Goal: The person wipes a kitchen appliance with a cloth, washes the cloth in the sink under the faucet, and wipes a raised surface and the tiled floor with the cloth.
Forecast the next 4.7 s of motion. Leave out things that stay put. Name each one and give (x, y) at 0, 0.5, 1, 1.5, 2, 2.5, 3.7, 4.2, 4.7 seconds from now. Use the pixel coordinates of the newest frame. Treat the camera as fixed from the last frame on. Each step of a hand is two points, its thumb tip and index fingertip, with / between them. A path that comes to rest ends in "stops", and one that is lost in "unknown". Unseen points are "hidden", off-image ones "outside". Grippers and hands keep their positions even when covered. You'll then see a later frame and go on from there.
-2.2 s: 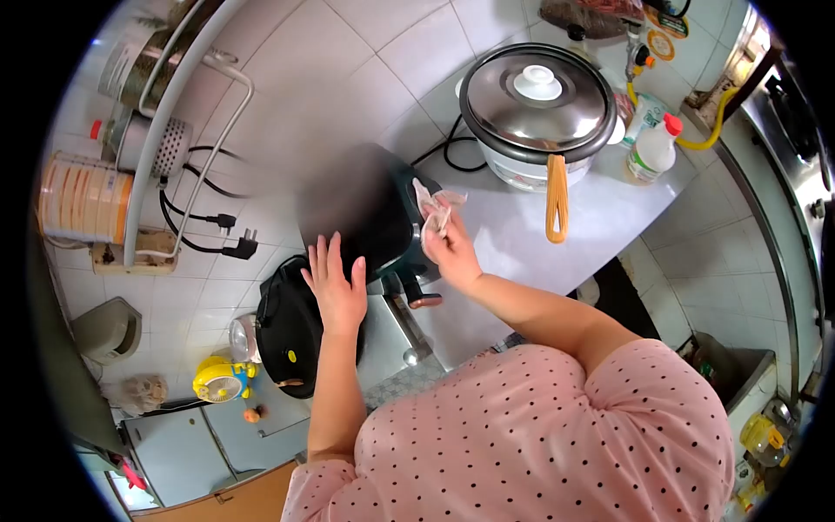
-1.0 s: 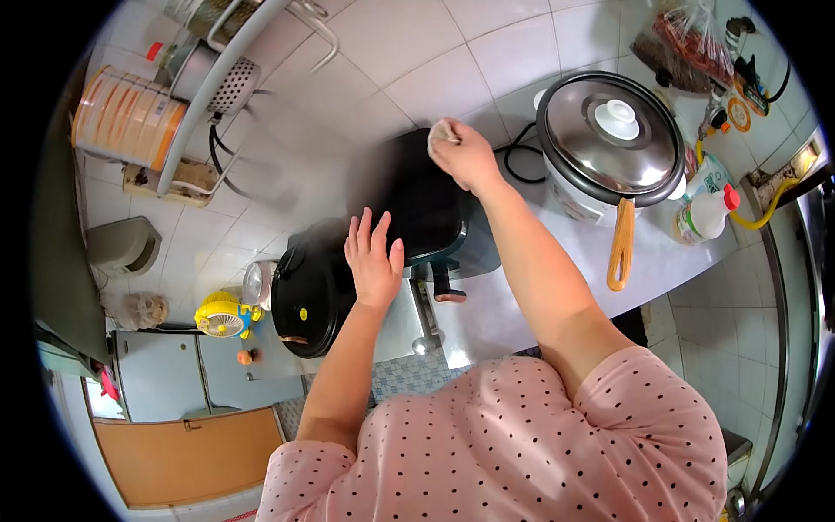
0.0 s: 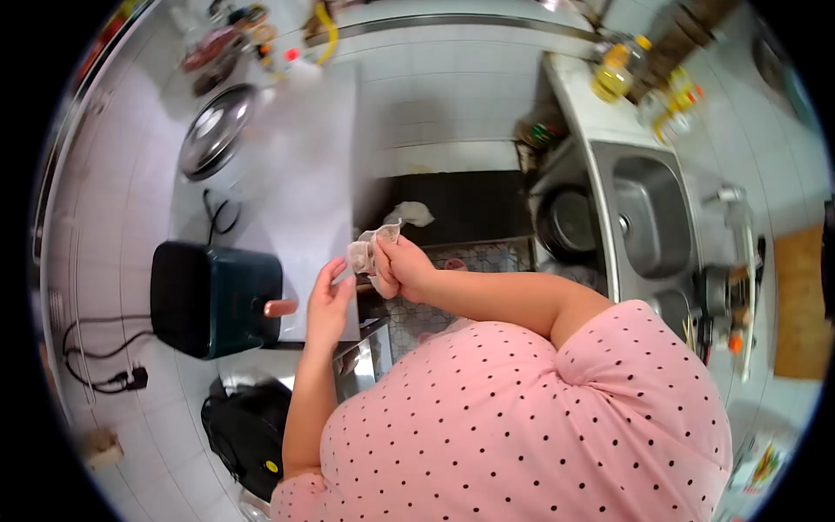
beige and pink striped dishcloth: (372, 252) (620, 226) (691, 211) (695, 204) (695, 216) hidden (680, 221) (676, 217) (692, 210)
white and blue faucet handle: (731, 194) (731, 194) (731, 194) (741, 201) (747, 200) stops
left hand: (349, 281)/(342, 257) (625, 241)/(621, 207) (693, 211)/(693, 204) (696, 197)/(697, 199) (693, 210)/(697, 215) (689, 214)/(689, 213) (682, 213)/(679, 215) (685, 212)/(688, 206) (686, 205)/(686, 216)
right hand: (379, 234)/(381, 250) (644, 226)/(629, 206) (749, 207)/(760, 206) (743, 197)/(746, 187) (702, 224)/(695, 221) (684, 224)/(678, 218) (695, 219)/(688, 210) (686, 217)/(683, 210) (695, 205)/(698, 210)

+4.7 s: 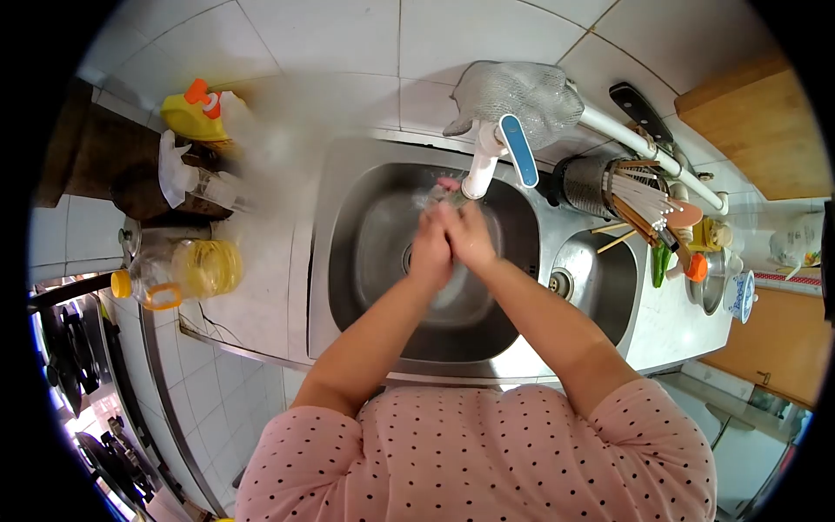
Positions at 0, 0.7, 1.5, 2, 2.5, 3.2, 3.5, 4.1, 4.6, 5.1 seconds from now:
beige and pink striped dishcloth: (441, 197) (449, 197) (458, 197) (447, 219) hidden hidden hidden (429, 261) (460, 253) (420, 269)
white and blue faucet handle: (518, 150) (518, 150) (518, 150) (508, 136) (496, 129) stops
left hand: (428, 207)/(446, 201) (451, 218)/(445, 220) (447, 180)/(448, 171) (427, 192)/(448, 197) (440, 231)/(477, 238) (445, 230)/(454, 231) (448, 225)/(454, 229) (422, 241)/(424, 242) (422, 250)/(424, 243) (415, 269)/(431, 245)
right hand: (439, 208)/(446, 177) (454, 184)/(446, 195) (539, 185)/(546, 129) (485, 197)/(464, 144) (443, 291)/(449, 237) (447, 220)/(430, 224) (453, 209)/(435, 220) (446, 260)/(450, 254) (496, 244)/(489, 235) (470, 274)/(468, 258)

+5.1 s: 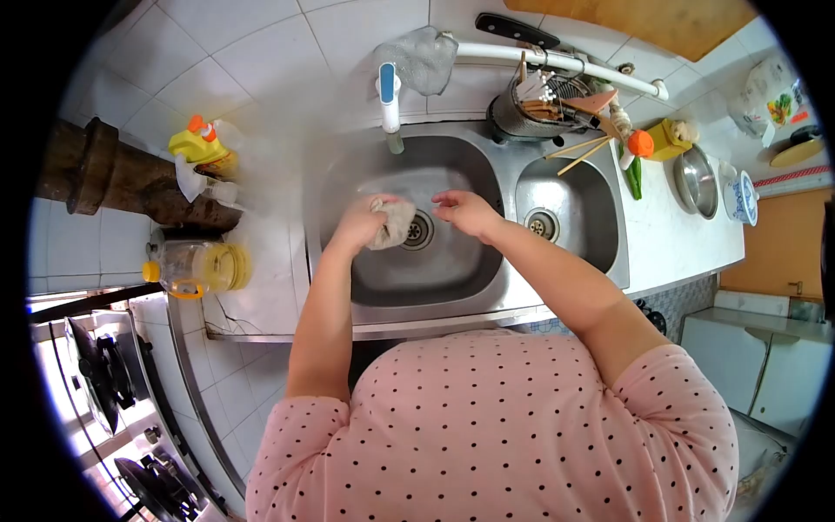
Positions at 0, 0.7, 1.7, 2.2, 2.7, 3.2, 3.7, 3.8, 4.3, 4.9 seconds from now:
beige and pink striped dishcloth: (393, 222) (373, 228) (324, 257) (360, 218) (364, 253) (371, 330) (382, 336) (382, 336) hidden hidden
white wiping cloth: hidden hidden (393, 402) (393, 402) (393, 402) (393, 402) (393, 402) (393, 402) (393, 402) (366, 361)
left hand: (385, 219)/(396, 199) (365, 205)/(368, 194) (267, 245)/(286, 225) (311, 218)/(317, 220) (310, 278)/(308, 267) (382, 372)/(376, 366) (419, 425)/(409, 423) (422, 426)/(410, 426) (400, 398)/(389, 409) (381, 354)/(367, 354)
right hand: (432, 212)/(431, 203) (406, 216)/(400, 202) (320, 244)/(313, 243) (383, 202)/(379, 187) (389, 235)/(374, 227) (399, 337)/(385, 332) (401, 419)/(392, 415) (410, 423)/(402, 420) (404, 387)/(400, 384) (372, 365)/(362, 363)

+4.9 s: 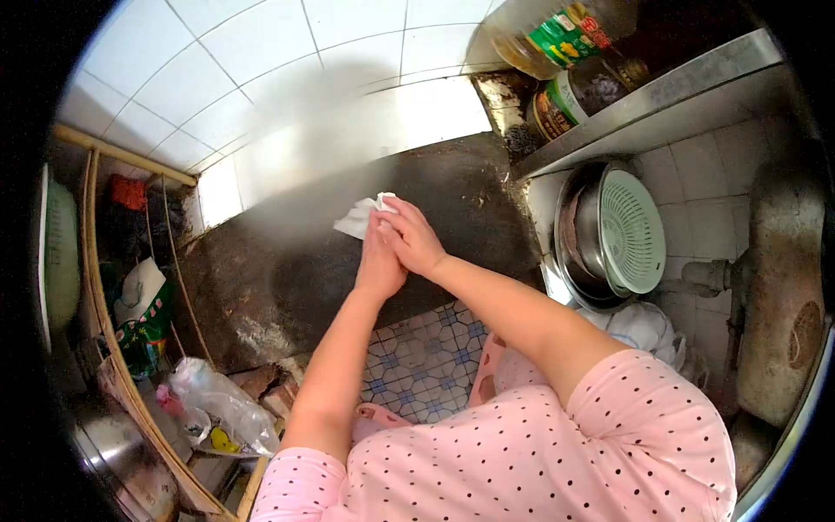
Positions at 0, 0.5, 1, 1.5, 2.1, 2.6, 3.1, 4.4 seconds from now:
white wiping cloth: (365, 215) (400, 186) (461, 196) (478, 150) (454, 183) (477, 173) (485, 119) (480, 174)
left hand: (402, 248)/(397, 216) (361, 326)/(356, 301) (344, 319)/(343, 303) (338, 331)/(337, 316) (339, 335)/(337, 320) (335, 333)/(333, 318) (338, 335)/(336, 319) (327, 337)/(326, 323)
right hand: (383, 233)/(378, 208) (419, 196)/(414, 195) (470, 209)/(468, 199) (487, 149)/(494, 153) (455, 210)/(454, 209) (472, 184)/(479, 158) (487, 117)/(491, 100) (483, 184)/(484, 163)

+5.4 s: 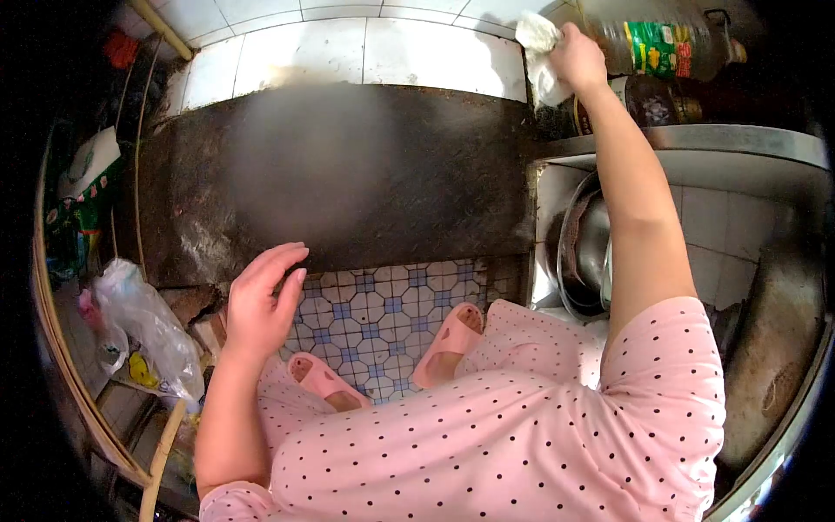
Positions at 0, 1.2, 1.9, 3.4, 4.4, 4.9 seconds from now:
white wiping cloth: (541, 52) (414, 136) (214, 129) (258, 355) (237, 289) (250, 354)
left hand: (299, 273)/(301, 253) (274, 295)/(273, 271) (247, 401)/(237, 382) (322, 439)/(321, 427) (326, 486)/(318, 476) (319, 481)/(311, 470)
right hand: (553, 49)/(563, 37) (417, 148)/(423, 119) (215, 163)/(208, 137) (304, 379)/(267, 369) (253, 304)/(235, 289) (281, 358)/(261, 357)

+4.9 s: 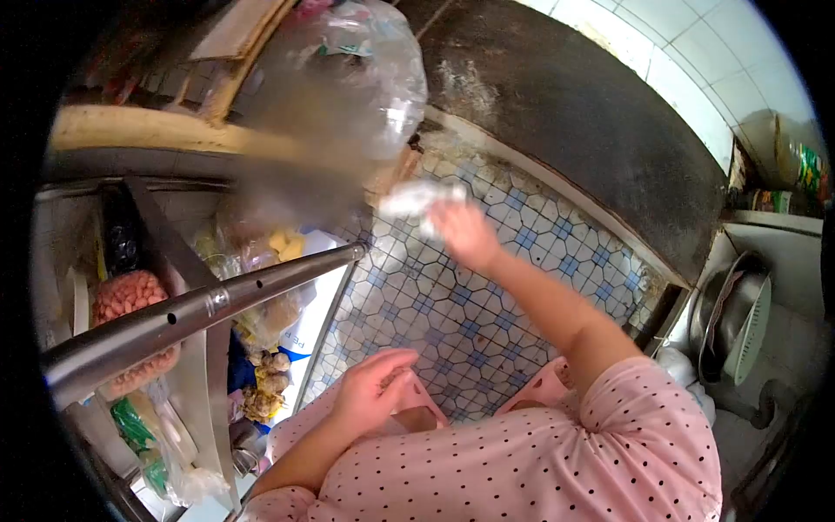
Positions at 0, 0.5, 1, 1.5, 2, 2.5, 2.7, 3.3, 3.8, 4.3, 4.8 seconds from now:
white wiping cloth: (421, 202) (424, 286) (425, 147) (427, 156) (448, 158) (406, 287) (457, 169) (489, 165) (430, 326) (438, 271) (480, 180)
left hand: (409, 376)/(412, 355) (409, 371)/(412, 352) (399, 389)/(401, 370) (392, 389)/(393, 370) (389, 388)/(391, 370) (406, 379)/(408, 358) (407, 379)/(412, 359) (422, 371)/(426, 351) (413, 367)/(419, 347) stops
right hand: (448, 231)/(432, 213) (446, 293)/(440, 288) (440, 166)/(422, 145) (443, 163)/(430, 136) (462, 191)/(451, 170) (439, 290)/(427, 284) (476, 205)/(463, 182) (524, 204)/(509, 180) (461, 334)/(450, 326) (452, 297)/(444, 274) (477, 216)/(486, 192)

